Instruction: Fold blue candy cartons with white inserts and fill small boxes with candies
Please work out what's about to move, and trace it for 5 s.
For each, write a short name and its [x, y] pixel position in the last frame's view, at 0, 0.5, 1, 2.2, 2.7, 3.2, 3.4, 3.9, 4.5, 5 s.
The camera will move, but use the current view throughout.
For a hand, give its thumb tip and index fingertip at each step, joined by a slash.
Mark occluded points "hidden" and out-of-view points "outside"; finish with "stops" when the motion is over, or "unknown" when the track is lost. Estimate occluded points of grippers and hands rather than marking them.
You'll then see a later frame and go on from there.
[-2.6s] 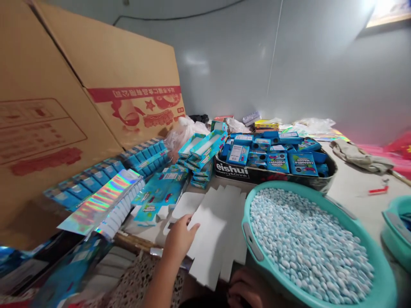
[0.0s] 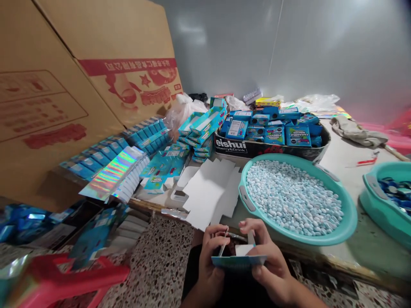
blue candy carton with white inside: [236, 253] [238, 255] [236, 249] [227, 270] [217, 263] [200, 289] [207, 283] [205, 283] [212, 274] [257, 279]
left hand: [220, 267]/[230, 243] [224, 254]/[224, 230] unknown
right hand: [257, 273]/[247, 268] [253, 279]/[242, 268] [250, 272]/[247, 262] outside/[217, 231] outside/[208, 232] outside/[193, 250] outside/[196, 253] outside/[196, 253] [212, 300]/[207, 240] [262, 290]/[250, 262]

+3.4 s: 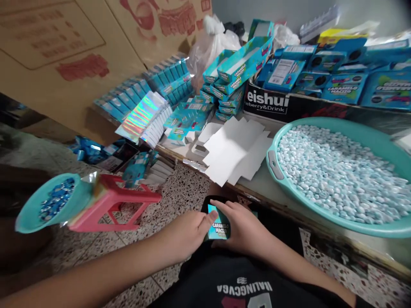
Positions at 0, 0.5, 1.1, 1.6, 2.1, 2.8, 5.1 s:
blue candy carton with white inside: [218, 224] [216, 224] [224, 219] [274, 240] [298, 247] [302, 257] [236, 230]
left hand: [220, 212]/[208, 236] [216, 212]/[214, 227] [193, 226]/[201, 221] [263, 228]/[259, 240] unknown
right hand: [215, 249]/[210, 200] [215, 242]/[210, 200] [222, 238]/[223, 193] [279, 252]/[269, 224] [311, 261]/[308, 263] [311, 269]/[318, 277] [279, 239]/[276, 240]

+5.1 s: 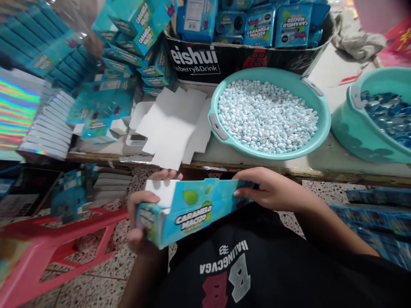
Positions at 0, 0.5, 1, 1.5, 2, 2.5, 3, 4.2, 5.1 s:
blue candy carton with white inside: [193, 208] [214, 223] [215, 219] [198, 211] [223, 195] [209, 209] [223, 201] hidden [261, 100]
right hand: [234, 195]/[233, 197] [249, 193]/[245, 199] [238, 193]/[235, 197] [224, 188]/[212, 181] [183, 212]/[176, 193] [184, 229]/[174, 202] [197, 211]/[188, 170] unknown

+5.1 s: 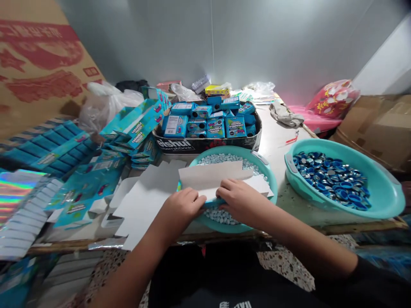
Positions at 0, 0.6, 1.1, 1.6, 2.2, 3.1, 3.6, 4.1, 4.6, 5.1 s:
blue candy carton with white inside: [220, 180] [214, 184] [210, 172] [160, 135] [210, 190] [201, 193] [202, 193] [202, 198] stops
left hand: [200, 204]/[200, 205] [208, 208]/[197, 211] [196, 192]/[185, 196] [160, 172]/[124, 153] [210, 208]/[199, 199] [201, 210]/[203, 213] [212, 212]/[200, 211] [192, 192]/[187, 184] [192, 190]/[187, 193] [191, 189]/[188, 191]
right hand: [221, 205]/[221, 201] [224, 208]/[222, 209] [214, 196]/[205, 194] [210, 173]/[212, 156] [223, 211]/[218, 183] [222, 206]/[223, 208] [218, 210]/[223, 209] [225, 211]/[225, 212] [224, 213]/[222, 215] [224, 213]/[221, 216]

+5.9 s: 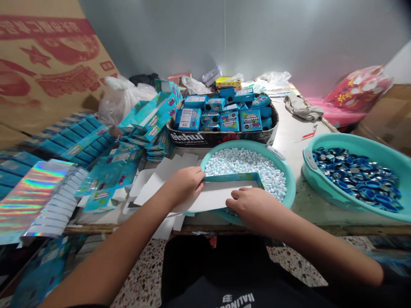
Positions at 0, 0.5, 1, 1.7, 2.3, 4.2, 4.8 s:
blue candy carton with white inside: [215, 193] [215, 190] [137, 165] [145, 197] [153, 201] [164, 181] [164, 173]
left hand: [201, 181]/[202, 183] [204, 176]/[205, 170] unknown
right hand: [240, 209]/[235, 210] [238, 205]/[236, 207] [201, 204]/[204, 185] [161, 185]/[155, 168] [153, 193]/[163, 204] [157, 235]/[152, 245] [172, 203]/[162, 191]

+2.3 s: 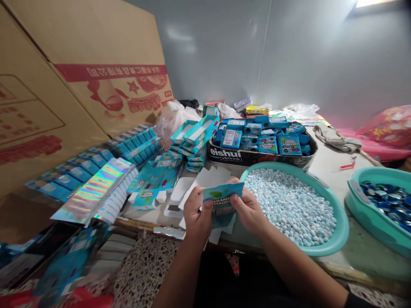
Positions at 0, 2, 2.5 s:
blue candy carton with white inside: [222, 203] [228, 187] [214, 182]
left hand: [210, 196]/[217, 200] [220, 210]/[228, 205] [188, 189]/[189, 182]
right hand: [230, 194]/[227, 207] [222, 235]/[219, 243] [233, 208]/[228, 195]

